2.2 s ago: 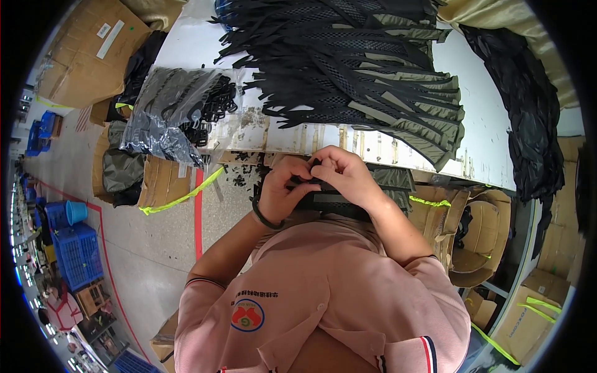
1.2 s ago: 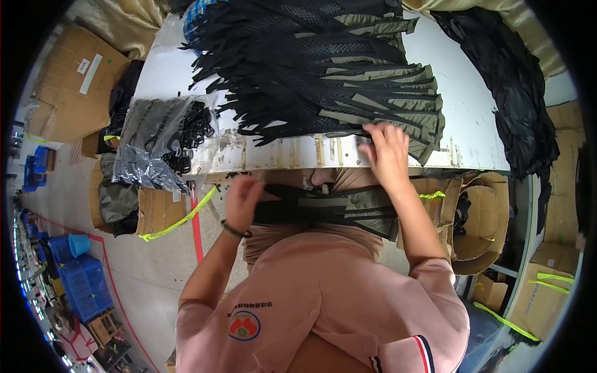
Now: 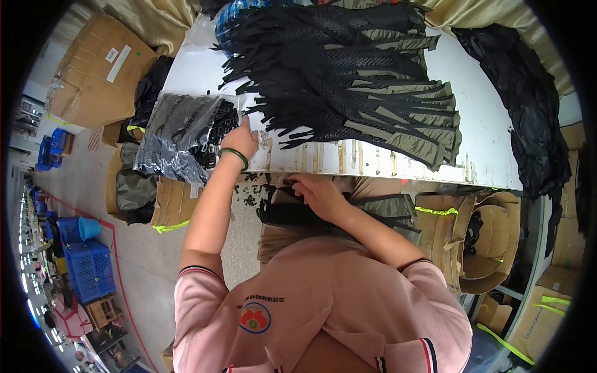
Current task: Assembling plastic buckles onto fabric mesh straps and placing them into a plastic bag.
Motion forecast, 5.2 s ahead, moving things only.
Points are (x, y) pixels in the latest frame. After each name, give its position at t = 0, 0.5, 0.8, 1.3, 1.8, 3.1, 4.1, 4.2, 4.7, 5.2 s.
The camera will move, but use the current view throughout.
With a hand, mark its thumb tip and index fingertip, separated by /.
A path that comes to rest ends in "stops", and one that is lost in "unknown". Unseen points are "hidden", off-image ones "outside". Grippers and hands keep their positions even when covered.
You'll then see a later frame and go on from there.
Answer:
black and olive mesh strap: (364, 133) (364, 133) (364, 133) (364, 133) (364, 133) (364, 133) (364, 133) (364, 133) (364, 133) (335, 174)
black plastic buckle: hidden (259, 140) (259, 139) (298, 180) (293, 182) (303, 188) (310, 189) (309, 189) hidden hidden
left hand: (257, 132)/(248, 121) (267, 146)/(255, 142) (260, 144)/(255, 140) (293, 183)/(297, 172) (290, 183)/(289, 180) (295, 181)/(297, 183) (311, 197)/(306, 189) (315, 201)/(310, 192) (288, 215)/(283, 202) (296, 146)/(318, 140)
right hand: (300, 186)/(296, 181) (306, 186)/(306, 183) (303, 188)/(302, 185) (308, 188)/(307, 184) (315, 184)/(312, 181) (310, 193)/(310, 188) (315, 193)/(321, 182) (312, 191)/(318, 180) (325, 163)/(325, 162) (359, 180)/(360, 175)

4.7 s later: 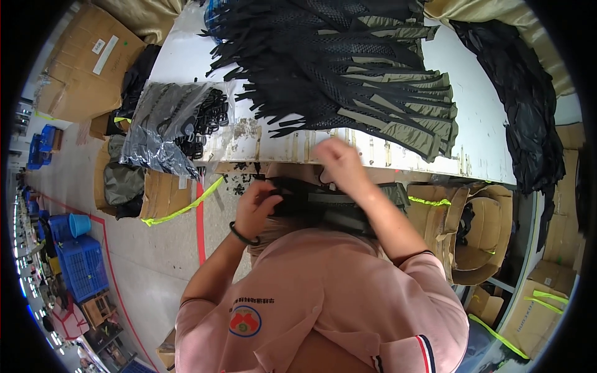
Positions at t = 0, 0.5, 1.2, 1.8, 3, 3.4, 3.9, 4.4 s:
black and olive mesh strap: (357, 122) (328, 164) (337, 199) (356, 196) (352, 190) stops
black plastic buckle: hidden hidden hidden hidden (274, 146) (289, 170) stops
left hand: (278, 207)/(274, 193) (287, 135)/(310, 129) (283, 188)/(281, 183) (303, 198)/(306, 187) (264, 144)/(268, 146) (281, 161)/(294, 165) stops
right hand: (317, 153)/(317, 152) (353, 171)/(354, 166) (325, 196)/(327, 194) (321, 195)/(320, 190) (305, 166)/(301, 165) (300, 179)/(296, 177) (301, 173)/(295, 172) (302, 174)/(296, 174)

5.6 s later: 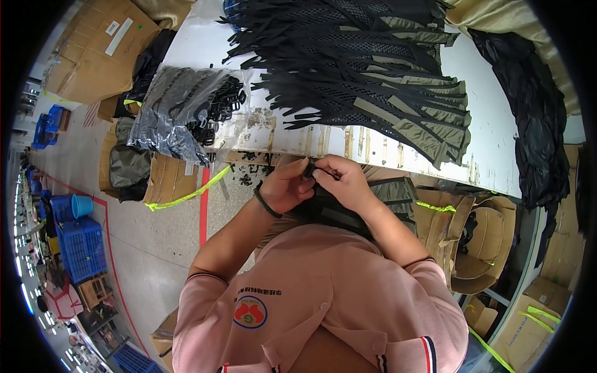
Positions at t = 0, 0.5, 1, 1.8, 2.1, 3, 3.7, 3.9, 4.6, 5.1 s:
black and olive mesh strap: (362, 192) (362, 191) (363, 191) (352, 203) (363, 205) (348, 194) hidden hidden hidden hidden
black and olive mesh strap: (373, 115) (373, 115) (373, 115) (373, 115) (373, 115) (378, 122) (352, 180) (359, 190) (360, 190) (364, 192)
black plastic buckle: (309, 170) (305, 169) (314, 165) (319, 177) hidden hidden hidden hidden hidden hidden
black plastic buckle: hidden hidden hidden hidden hidden hidden hidden hidden (241, 115) (307, 166)
left hand: (305, 161)/(310, 162) (300, 158)/(303, 164) (306, 159)/(305, 161) (332, 195)/(322, 172) (322, 188)/(321, 180) (316, 148)/(321, 148) (286, 142)/(287, 139) (306, 159)/(305, 159) (246, 117)/(243, 111) (299, 166)/(302, 157)
right hand: (316, 177)/(315, 175) (314, 174)/(311, 170) (316, 175)/(322, 166) (325, 174)/(337, 169) (329, 166)/(323, 166) (376, 116)/(381, 113) (381, 194)/(384, 181) (310, 170)/(308, 155) (307, 160)/(304, 159) (320, 167)/(313, 174)

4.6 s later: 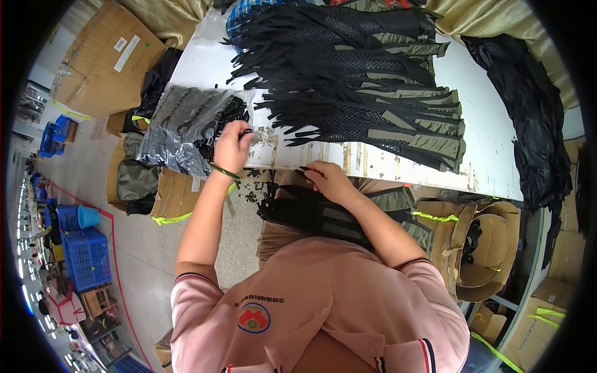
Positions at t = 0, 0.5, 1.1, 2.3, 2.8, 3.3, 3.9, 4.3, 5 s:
black and olive mesh strap: (359, 202) (361, 204) (360, 205) (360, 204) (361, 204) (359, 204) (343, 203) (337, 209) hidden
black and olive mesh strap: (376, 137) (376, 137) (376, 137) (376, 137) (376, 137) (376, 137) (376, 137) (367, 143) (363, 199)
black plastic buckle: (245, 133) (307, 181) (308, 185) (305, 180) (315, 182) (318, 186) hidden hidden hidden
left hand: (251, 135)/(247, 129) (300, 181)/(303, 172) (302, 182)/(309, 176) (299, 179)/(305, 172) (309, 183)/(305, 182) (314, 194)/(311, 187) (297, 216)/(294, 202) (285, 164)/(273, 144) (286, 166)/(285, 162)
right hand: (308, 175)/(305, 175) (320, 182)/(314, 188) (315, 191)/(314, 190) (314, 188)/(310, 182) (316, 194)/(321, 184) (319, 188)/(328, 182) (320, 165)/(320, 165) (314, 150)/(315, 143) (303, 176)/(301, 175)

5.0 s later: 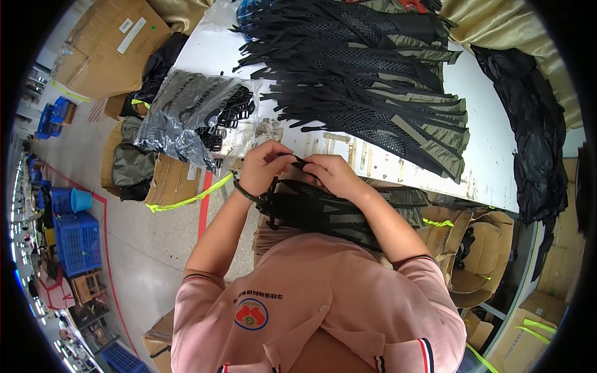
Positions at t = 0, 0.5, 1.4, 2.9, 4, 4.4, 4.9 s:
black and olive mesh strap: (366, 199) (363, 197) (352, 210) (357, 216) (351, 216) (362, 211) (376, 200)
black plastic buckle: hidden (250, 106) (254, 102) (331, 168) (327, 167) (329, 173) (334, 174)
left hand: (291, 160)/(290, 156) (256, 114)/(252, 103) (264, 124)/(261, 120) (323, 178)/(329, 165) (323, 166)/(326, 166) (324, 165)/(324, 167) (329, 183)/(330, 177)
right hand: (307, 171)/(305, 170) (297, 173)/(295, 171) (315, 176)/(318, 174) (334, 170)/(332, 175) (334, 180)/(332, 174) (332, 184)/(336, 176) (330, 185)/(342, 178)

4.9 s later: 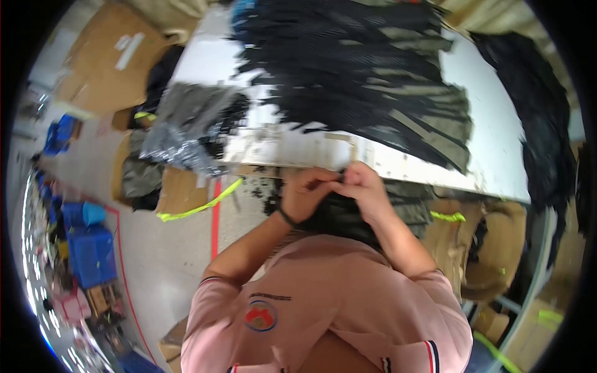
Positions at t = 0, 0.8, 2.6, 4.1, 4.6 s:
black and olive mesh strap: (381, 200) (364, 221) (352, 227) hidden hidden
black and olive mesh strap: (387, 131) (387, 131) (385, 131) (368, 203) (355, 205)
black plastic buckle: (340, 176) (352, 183) hidden hidden hidden
left hand: (336, 185)/(336, 179) (352, 195)/(349, 190) outside (314, 178)/(315, 174) (300, 188)/(301, 180)
right hand: (337, 187)/(348, 180) (359, 174)/(357, 179) (354, 111)/(357, 108) (347, 190)/(347, 193) (313, 189)/(313, 187)

